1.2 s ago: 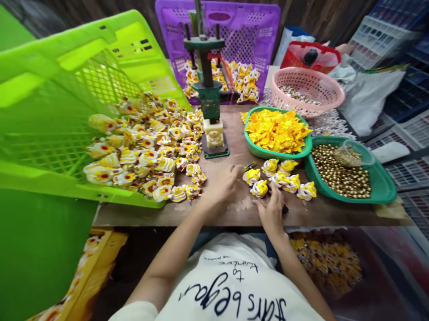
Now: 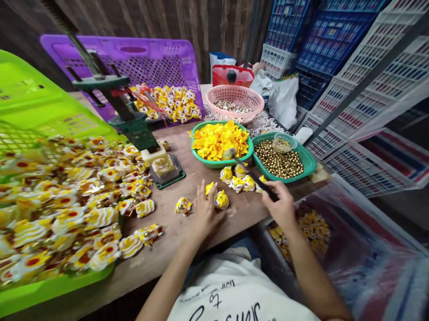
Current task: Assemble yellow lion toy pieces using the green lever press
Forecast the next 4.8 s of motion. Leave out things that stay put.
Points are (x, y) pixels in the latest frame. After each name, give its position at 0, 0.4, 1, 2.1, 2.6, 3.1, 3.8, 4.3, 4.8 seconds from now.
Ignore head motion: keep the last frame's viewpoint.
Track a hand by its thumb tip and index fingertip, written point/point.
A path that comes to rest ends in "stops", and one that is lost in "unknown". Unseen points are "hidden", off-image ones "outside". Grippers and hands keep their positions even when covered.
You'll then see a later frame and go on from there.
assembled yellow lion toy: (222, 200) (228, 189) (226, 192) stops
yellow-white striped lion toy body: (183, 206) (183, 206) (187, 199) (194, 200) (211, 216) (214, 216) (205, 201) (198, 198) (198, 205)
yellow lion face piece: hidden hidden hidden hidden hidden hidden (187, 196) (193, 212) (188, 213)
left hand: (227, 209)/(218, 185) (232, 200)/(225, 176) (193, 205)/(184, 196) (182, 197)/(189, 205) (192, 146)/(190, 139) (192, 140)/(191, 142) (181, 190)/(187, 190) (186, 199)/(190, 195) (180, 195)/(183, 197)

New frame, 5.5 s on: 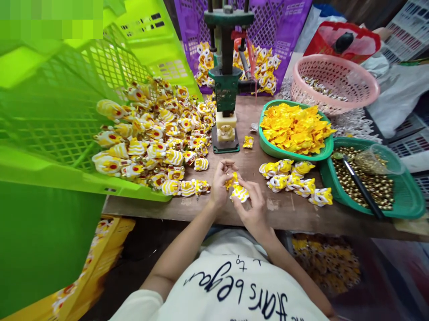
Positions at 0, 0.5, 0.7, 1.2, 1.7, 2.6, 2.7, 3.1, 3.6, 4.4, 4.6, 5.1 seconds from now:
yellow-white striped lion toy body: (240, 193) (240, 192) (240, 192) (242, 192) (244, 187) (238, 175) (238, 175) (241, 180) (243, 203) (232, 185) (236, 187) (246, 190)
yellow lion face piece: (233, 180) (234, 182) (236, 181) (239, 182) (240, 178) (236, 167) (236, 167) (240, 170) (237, 172) (232, 175) (237, 177) (245, 182)
small yellow lion head piece: hidden hidden hidden hidden hidden hidden hidden hidden (255, 181) (255, 197) (257, 197) (254, 183)
left hand: (232, 172)/(232, 165) (230, 165)/(237, 168) (231, 165)/(238, 167) (234, 165)/(242, 169) (238, 171)/(240, 162) (232, 166)/(236, 165) (231, 167)/(237, 166) (239, 167)/(240, 170) (229, 175)/(231, 172) (228, 175)/(237, 176) (234, 176)/(240, 178) (242, 184)/(247, 175)
right hand: (236, 196)/(238, 179) (235, 198)/(235, 185) (237, 199)/(237, 186) (238, 198)/(237, 186) (244, 189)/(243, 179) (289, 136)/(285, 135) (290, 134)/(287, 134) (294, 133)/(294, 134) (258, 186)/(254, 183) (254, 201)/(258, 190) (255, 200)/(259, 192) (255, 188)/(258, 183)

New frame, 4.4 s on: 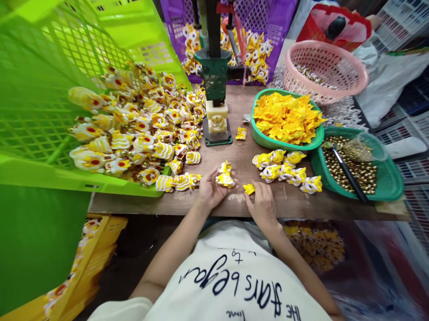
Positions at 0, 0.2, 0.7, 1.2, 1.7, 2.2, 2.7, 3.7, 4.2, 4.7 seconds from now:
yellow-white striped lion toy body: (225, 177) (230, 180) (239, 182) (243, 182) (245, 181) (245, 180) (245, 181) (235, 171) (234, 157) (220, 129)
yellow lion face piece: (225, 168) (230, 169) (238, 174) (239, 177) (240, 177) (242, 176) (241, 177) (230, 163) (231, 151) hidden
small yellow lion head piece: (249, 189) (251, 189) (247, 174) (247, 177) (249, 177) (250, 176) (248, 176) hidden hidden hidden
left hand: (221, 167)/(230, 169) (227, 169)/(233, 171) (235, 176)/(240, 167) (241, 179)/(242, 166) (246, 182)/(245, 168) (248, 183)/(246, 167) (248, 187)/(245, 167) (232, 167)/(235, 160) (217, 145)/(221, 141) (205, 118)/(211, 114)
right hand: (248, 192)/(251, 182) (249, 192)/(253, 184) (248, 180)/(251, 174) (247, 181)/(251, 176) (250, 180)/(252, 176) (251, 179)/(254, 176) (250, 182)/(252, 179) (239, 164)/(233, 169) (238, 158)/(235, 154) (215, 136)/(220, 124)

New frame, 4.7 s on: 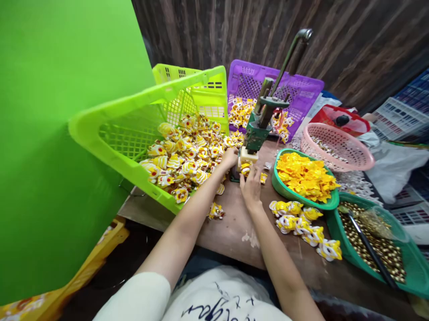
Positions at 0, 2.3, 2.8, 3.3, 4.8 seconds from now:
yellow-white striped lion toy body: (245, 168) (246, 170) (247, 164) (253, 184) hidden
yellow lion face piece: (263, 178) (263, 178) (263, 178) (263, 178) (242, 214)
yellow-white striped lion toy body: (216, 211) (216, 211) hidden hidden (221, 204)
left hand: (236, 157)/(241, 155) (235, 165)/(238, 161) (253, 170)/(240, 169) (255, 188)/(248, 191) (220, 210)/(224, 201)

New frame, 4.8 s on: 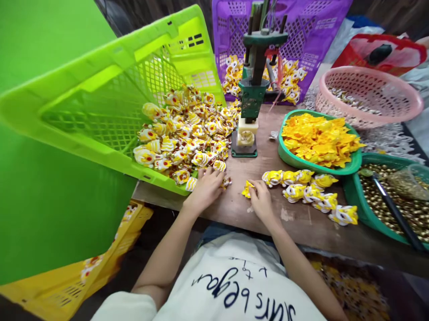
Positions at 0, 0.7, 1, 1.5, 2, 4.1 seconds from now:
yellow lion face piece: (247, 189) (248, 188) (248, 188) (252, 192) (243, 183) (246, 176)
yellow-white striped lion toy body: (223, 182) (256, 183) (284, 193) (266, 200) (263, 197) (246, 186)
left hand: (222, 187)/(226, 178) (256, 178)/(252, 183) (253, 188)/(245, 177) (260, 202)/(263, 180) (240, 170)/(251, 175) (243, 167)/(252, 167)
right hand: (250, 187)/(245, 182) (251, 188)/(258, 171) (289, 193)/(287, 185) (268, 204)/(269, 192) (263, 197)/(261, 190) unknown

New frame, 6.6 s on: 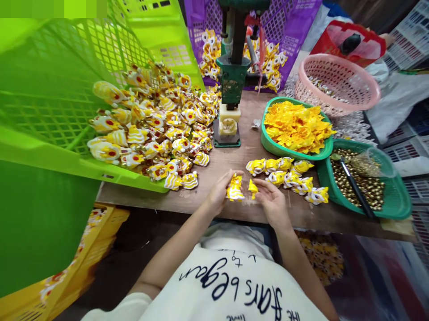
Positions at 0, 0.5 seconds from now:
yellow-white striped lion toy body: (235, 190) (248, 200)
left hand: (234, 170)/(243, 173) (248, 177)/(253, 180)

